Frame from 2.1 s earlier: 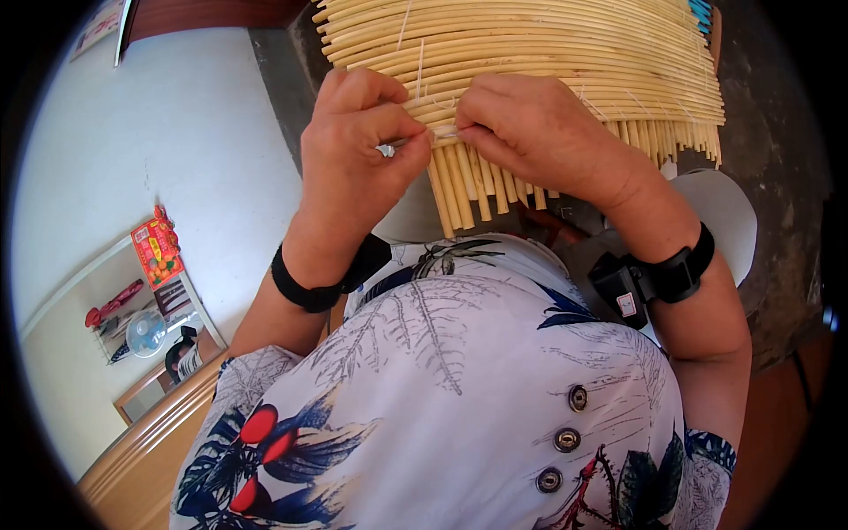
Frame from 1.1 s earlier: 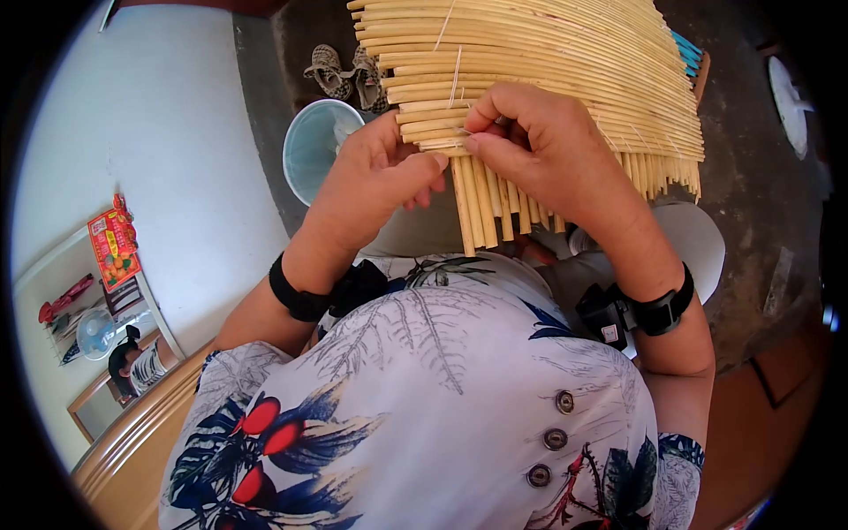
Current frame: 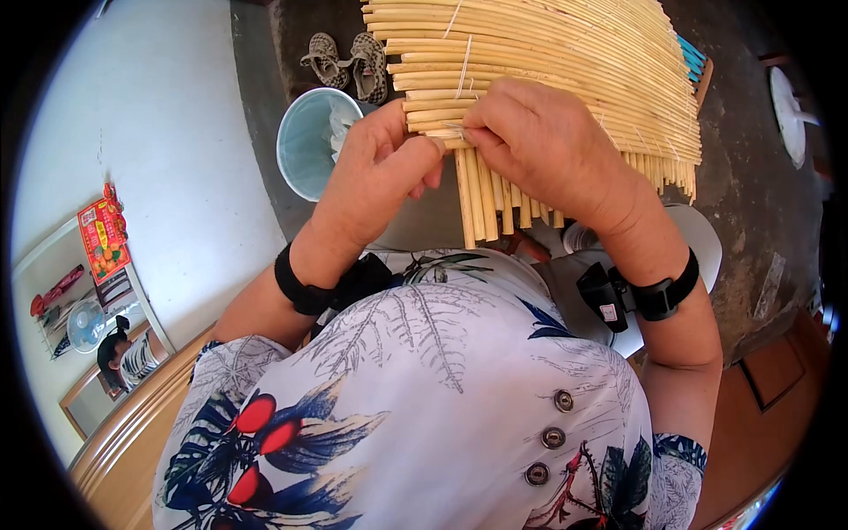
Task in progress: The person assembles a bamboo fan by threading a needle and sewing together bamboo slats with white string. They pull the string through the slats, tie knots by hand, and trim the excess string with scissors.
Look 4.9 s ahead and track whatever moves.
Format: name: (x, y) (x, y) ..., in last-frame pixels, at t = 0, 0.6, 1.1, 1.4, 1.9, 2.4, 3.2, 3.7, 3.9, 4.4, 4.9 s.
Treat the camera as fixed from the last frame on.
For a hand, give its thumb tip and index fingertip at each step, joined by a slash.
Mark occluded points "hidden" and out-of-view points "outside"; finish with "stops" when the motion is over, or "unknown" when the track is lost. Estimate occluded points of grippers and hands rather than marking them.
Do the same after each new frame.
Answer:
bamboo slat panel: (541, 73) (509, 73) (498, 76) (505, 78) (492, 79) (496, 77) (485, 83) (489, 85) (482, 87) stops
white string: (452, 134) (421, 142) (404, 141) (409, 140) (396, 144) (395, 144) (392, 144) (395, 145) (390, 146) stops
left hand: (437, 132)/(456, 129) (367, 145)/(354, 126) (375, 148)/(371, 142) (383, 147)/(377, 139) (365, 151)/(363, 148) (372, 146)/(358, 142) (375, 138)/(392, 135) (385, 141)/(389, 144) (377, 141)/(383, 145) (379, 140)/(386, 141) (366, 142)/(381, 133)
right hand: (486, 134)/(491, 125) (448, 129)/(454, 119) (434, 133)/(449, 126) (438, 131)/(452, 125) (423, 134)/(438, 127) (422, 131)/(433, 122) (417, 129)/(425, 130) (416, 129)/(425, 122) (408, 127)/(420, 122) stops

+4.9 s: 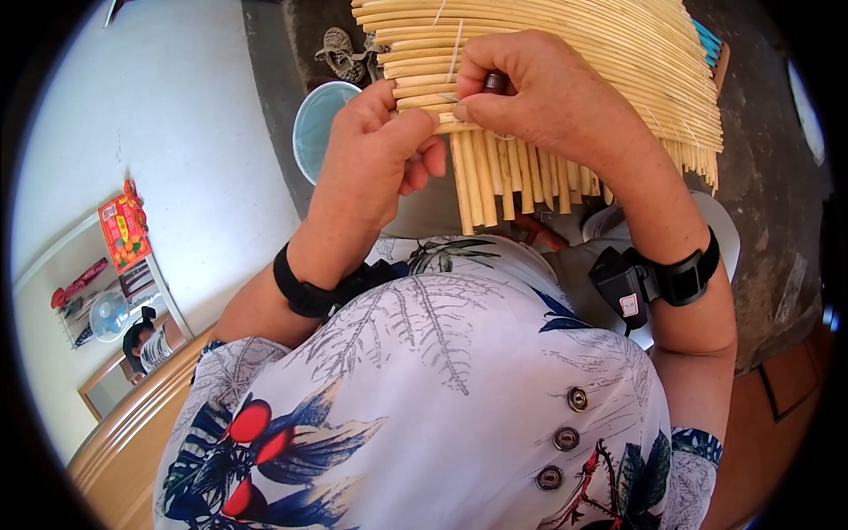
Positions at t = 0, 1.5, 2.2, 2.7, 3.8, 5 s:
bamboo slat panel: (543, 60) (530, 60) (536, 64) (548, 61) (556, 51) (578, 58)
sewing needle: (450, 99) (447, 103) (457, 107) (457, 105) (462, 103) (469, 84)
white string: (449, 118) (442, 118) (474, 130) (465, 124) (462, 118) (491, 121)
left hand: (426, 108)/(440, 100) (417, 112)/(435, 97) (445, 112)/(443, 106) (446, 108)/(445, 111) (453, 110)/(447, 104) (467, 111)/(455, 117)
right hand: (466, 99)/(481, 91) (462, 97)/(481, 97) (470, 103)/(486, 104) (468, 104)/(483, 99) (475, 99)/(487, 96) (478, 75)/(488, 84)

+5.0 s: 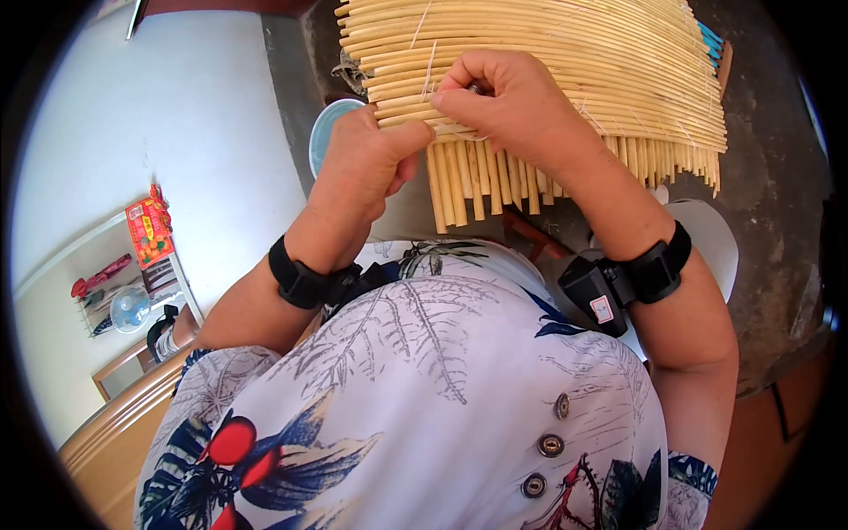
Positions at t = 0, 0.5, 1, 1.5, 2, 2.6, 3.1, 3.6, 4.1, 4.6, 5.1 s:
bamboo slat panel: (535, 64) (547, 62) (513, 60) (507, 62) (510, 62) (509, 58) (520, 60) (523, 57) (515, 57) (520, 57) (512, 56)
sewing needle: (431, 101) (435, 101) (437, 121) (437, 123) (433, 124) (438, 122) (442, 124) (445, 120) stops
white string: (453, 134) (456, 131) (433, 133) (435, 134) (433, 135) (436, 132) (442, 132) (445, 129) (440, 129) stops
left hand: (428, 126)/(421, 132) (436, 123)/(427, 124) (419, 130)/(421, 130) (425, 129)/(423, 126) (425, 125)/(422, 121) (426, 124)/(426, 116) (435, 126)/(438, 116) (436, 121)/(438, 112) (430, 123)/(431, 116) (438, 120)/(435, 116) (411, 122)/(416, 126)
right hand: (437, 93)/(451, 99) (450, 94)/(456, 99) (443, 118)/(454, 119) (447, 117)/(457, 111) (445, 115)/(453, 107) (447, 117)/(456, 109) (454, 115)/(460, 109) (458, 115)/(465, 106) (451, 112)/(461, 103) stops

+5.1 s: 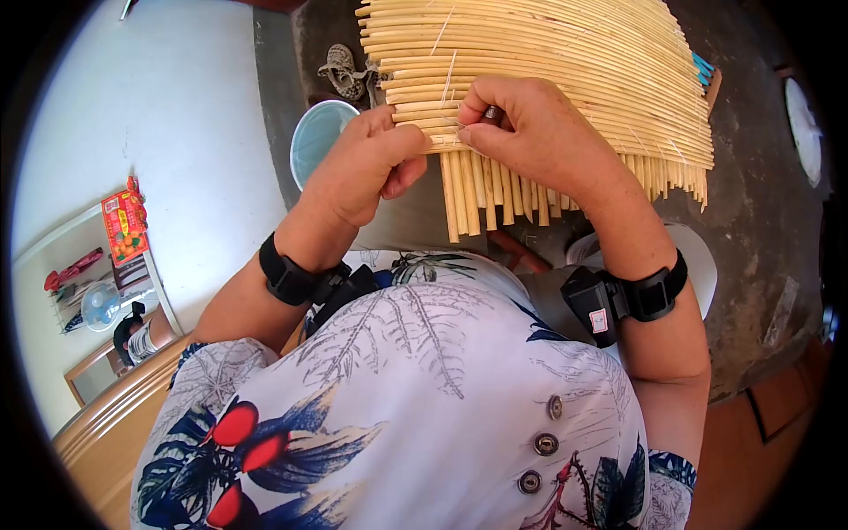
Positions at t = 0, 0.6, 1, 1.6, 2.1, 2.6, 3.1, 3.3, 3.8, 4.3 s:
bamboo slat panel: (535, 73) (530, 75) (508, 75) (497, 64) (537, 30) (504, 45) (497, 52) (494, 52) outside hidden
sewing needle: (453, 126) (449, 124) (468, 112) (520, 4) (351, 109) (516, 70) (522, 61) (507, 70) outside hidden
white string: (447, 139) (443, 141) (488, 136) (510, 151) (579, 176) (513, 154) (528, 153) (477, 138) (484, 36) hidden
left hand: (425, 129)/(428, 133) (429, 131)/(435, 134) (418, 130)/(428, 133) (452, 109)/(460, 139) (452, 111)/(461, 129) (469, 131)/(490, 125) (425, 105)/(458, 109) (475, 149)/(497, 132) (433, 43)/(462, 1) (548, 365)/(685, 186)
right hand: (464, 125)/(476, 118) (460, 127)/(477, 120) (478, 116)/(480, 114) (506, 26)/(507, 31) (375, 125)/(383, 119) (526, 45)/(528, 54) (520, 78)/(520, 71) (513, 71)/(513, 71) (548, 3)/(548, 0) unknown

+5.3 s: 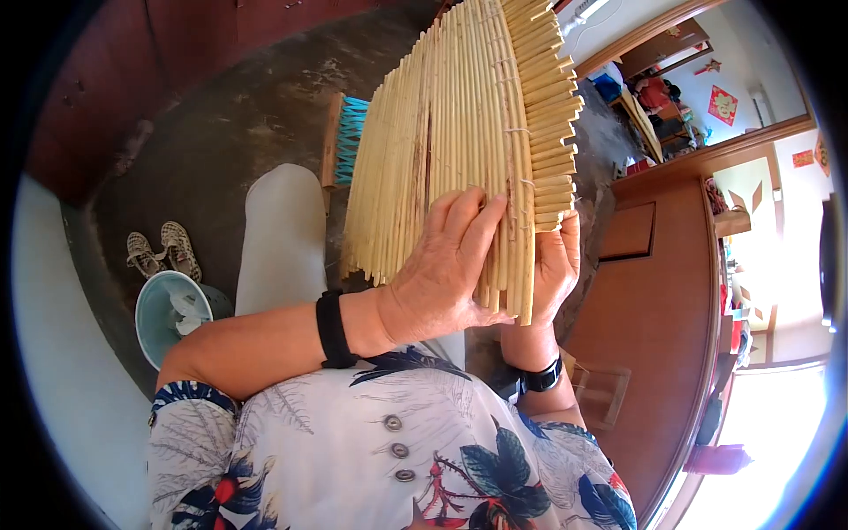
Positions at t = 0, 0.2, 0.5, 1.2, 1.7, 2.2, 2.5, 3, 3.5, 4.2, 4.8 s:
bamboo slat panel: (464, 152) (444, 134) (399, 66) (351, 64) (358, 67) (375, 75) (385, 80) (403, 89) (475, 165) (488, 181) (492, 184)
sewing needle: (537, 171) (551, 179) (446, 97) (332, 86) (342, 91) (346, 92) (347, 91) (407, 130) hidden hidden hidden
white string: hidden hidden (408, 133) (327, 136) (337, 144) (341, 146) (342, 145) (406, 177) (509, 284) (514, 300) (514, 300)
left hand: (505, 305)/(507, 190) (499, 296)/(489, 177) (352, 202)/(357, 97) (266, 177)/(255, 86) (281, 180)/(260, 90) unknown
right hand: (547, 211)/(547, 204) (532, 196)/(534, 193) (442, 112)/(436, 114) (349, 97)/(343, 105) (359, 102)/(356, 114) (366, 103)/(360, 114) (367, 103)/(361, 115) (432, 144)/(421, 142) (520, 257)/(519, 252) (522, 273)/(520, 260) (524, 264)/(516, 250)

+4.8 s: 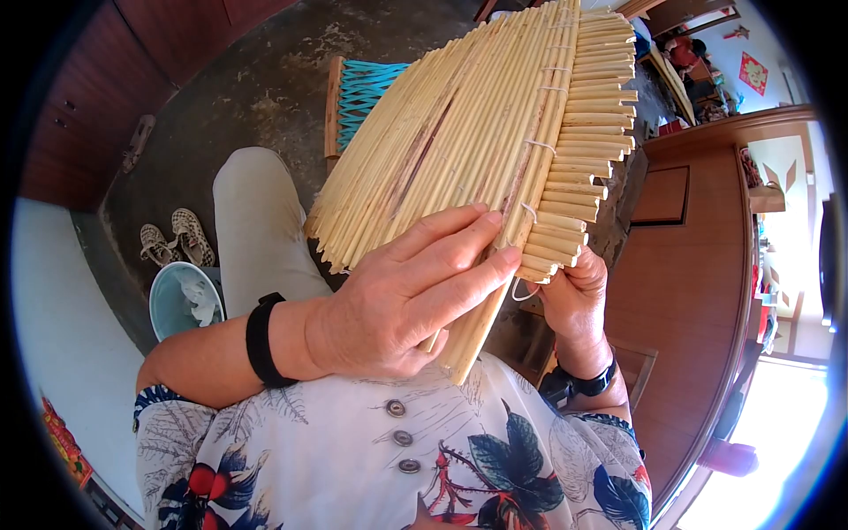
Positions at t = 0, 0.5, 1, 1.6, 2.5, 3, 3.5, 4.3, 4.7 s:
bamboo slat panel: (480, 148) (473, 147) (473, 149) (478, 150) (472, 153) (471, 151) (473, 143) (413, 149) (468, 123)
white string: (518, 294) (525, 300) (528, 304) (530, 310) (526, 307) hidden hidden (442, 252) (426, 247)
left hand: (468, 292)/(512, 251) (465, 299)/(514, 247) (467, 290)/(506, 253) (482, 299)/(520, 263) (475, 302)/(517, 266) (481, 297)/(520, 261) (474, 290)/(513, 259) (515, 125)/(563, 1) (517, 136)/outside
right hand: (533, 248)/(521, 232) (537, 264)/(529, 243) (542, 262)/(528, 241) (543, 269)/(531, 253) (539, 257)/(528, 238) (535, 264)/(536, 223) (538, 249)/(533, 206) (450, 192)/(449, 199) (437, 193)/(428, 200)

